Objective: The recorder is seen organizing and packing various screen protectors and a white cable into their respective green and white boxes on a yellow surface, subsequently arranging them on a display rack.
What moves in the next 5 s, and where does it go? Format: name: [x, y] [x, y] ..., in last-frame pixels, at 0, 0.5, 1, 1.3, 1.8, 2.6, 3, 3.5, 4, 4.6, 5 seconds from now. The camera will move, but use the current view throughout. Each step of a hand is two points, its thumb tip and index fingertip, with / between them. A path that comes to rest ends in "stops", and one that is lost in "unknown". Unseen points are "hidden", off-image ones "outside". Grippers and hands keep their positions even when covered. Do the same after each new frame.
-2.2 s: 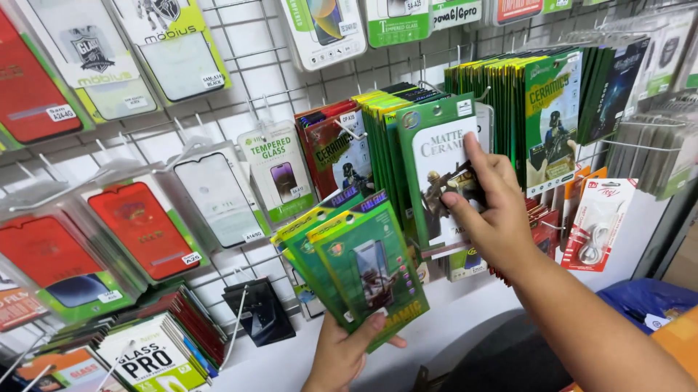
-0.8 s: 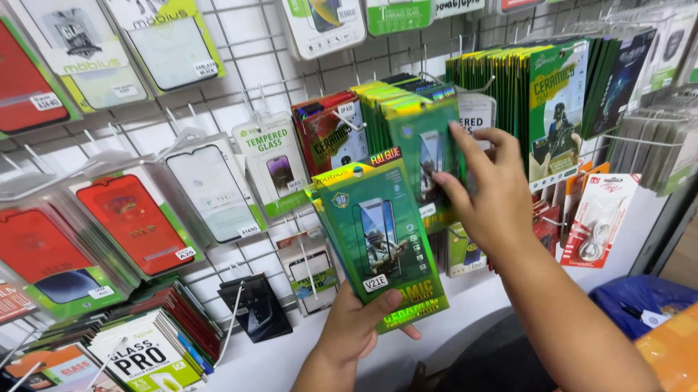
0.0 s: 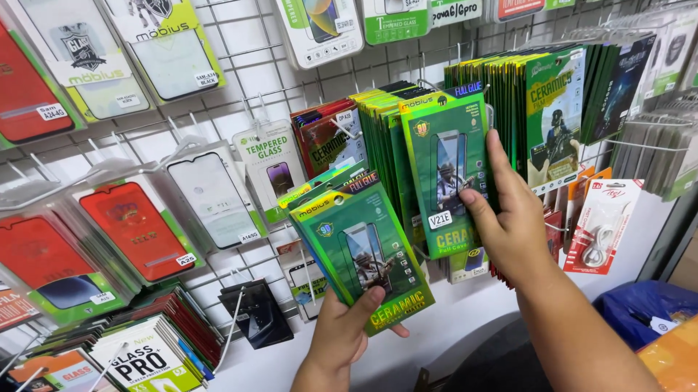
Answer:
green V21E screen protector pack: [449, 174] [427, 146] hidden hidden hidden hidden hidden hidden hidden hidden hidden
green Mobius screen protector pack: [365, 261] [403, 255] [446, 187] [413, 182] [409, 131] [409, 131] hidden hidden hidden hidden hidden
green screen protector pack with gold seal: hidden hidden [358, 268] [339, 277] [425, 227] [454, 173] [424, 181] [422, 123] hidden hidden hidden
green and white Matte Ceramic pack: hidden hidden hidden hidden hidden [367, 245] [339, 249] [424, 204] [439, 169] hidden hidden
holographic Ceramic Matte pack: hidden hidden [292, 255] [271, 262] [355, 253] [314, 261] [284, 270] [351, 252] [374, 252] [447, 192] [434, 197]
left hand: [378, 289]/[388, 265] [417, 293]/[420, 263] [374, 302]/[378, 277] [355, 307]/[358, 281] [403, 305]/[403, 269] [383, 298]/[380, 267] [352, 297]/[349, 272] [392, 304]/[392, 283] [407, 301]/[407, 279] [465, 294]/[426, 229] [517, 330]/[515, 286]
right hand: [463, 192]/[494, 133] [429, 263]/[462, 190] [458, 184]/[481, 129] [424, 183]/[441, 134] [428, 234]/[470, 163] [458, 168]/[495, 98] [425, 177]/[454, 113] [433, 206]/[463, 140] [447, 175]/[469, 117] [456, 166]/[474, 110] [490, 194]/[516, 149]

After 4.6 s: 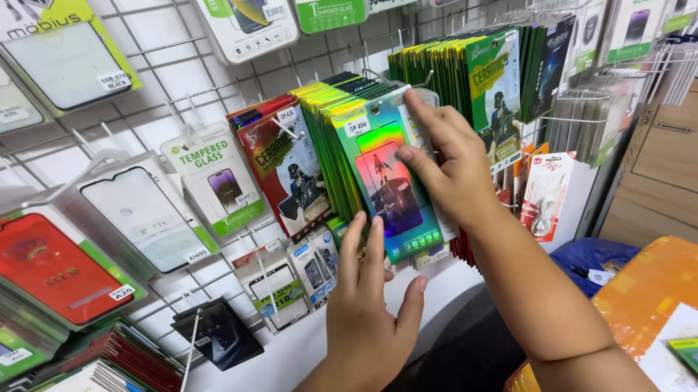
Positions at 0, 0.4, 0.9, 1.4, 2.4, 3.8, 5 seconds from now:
holographic Ceramic Matte pack: [393, 180] [379, 186] hidden hidden hidden hidden hidden
left hand: [420, 282]/[375, 221] [472, 309]/[466, 267] outside outside/[682, 387] [648, 359]/[644, 343] outside outside
right hand: [400, 152]/[410, 92] [434, 178]/[454, 129] outside outside outside outside outside

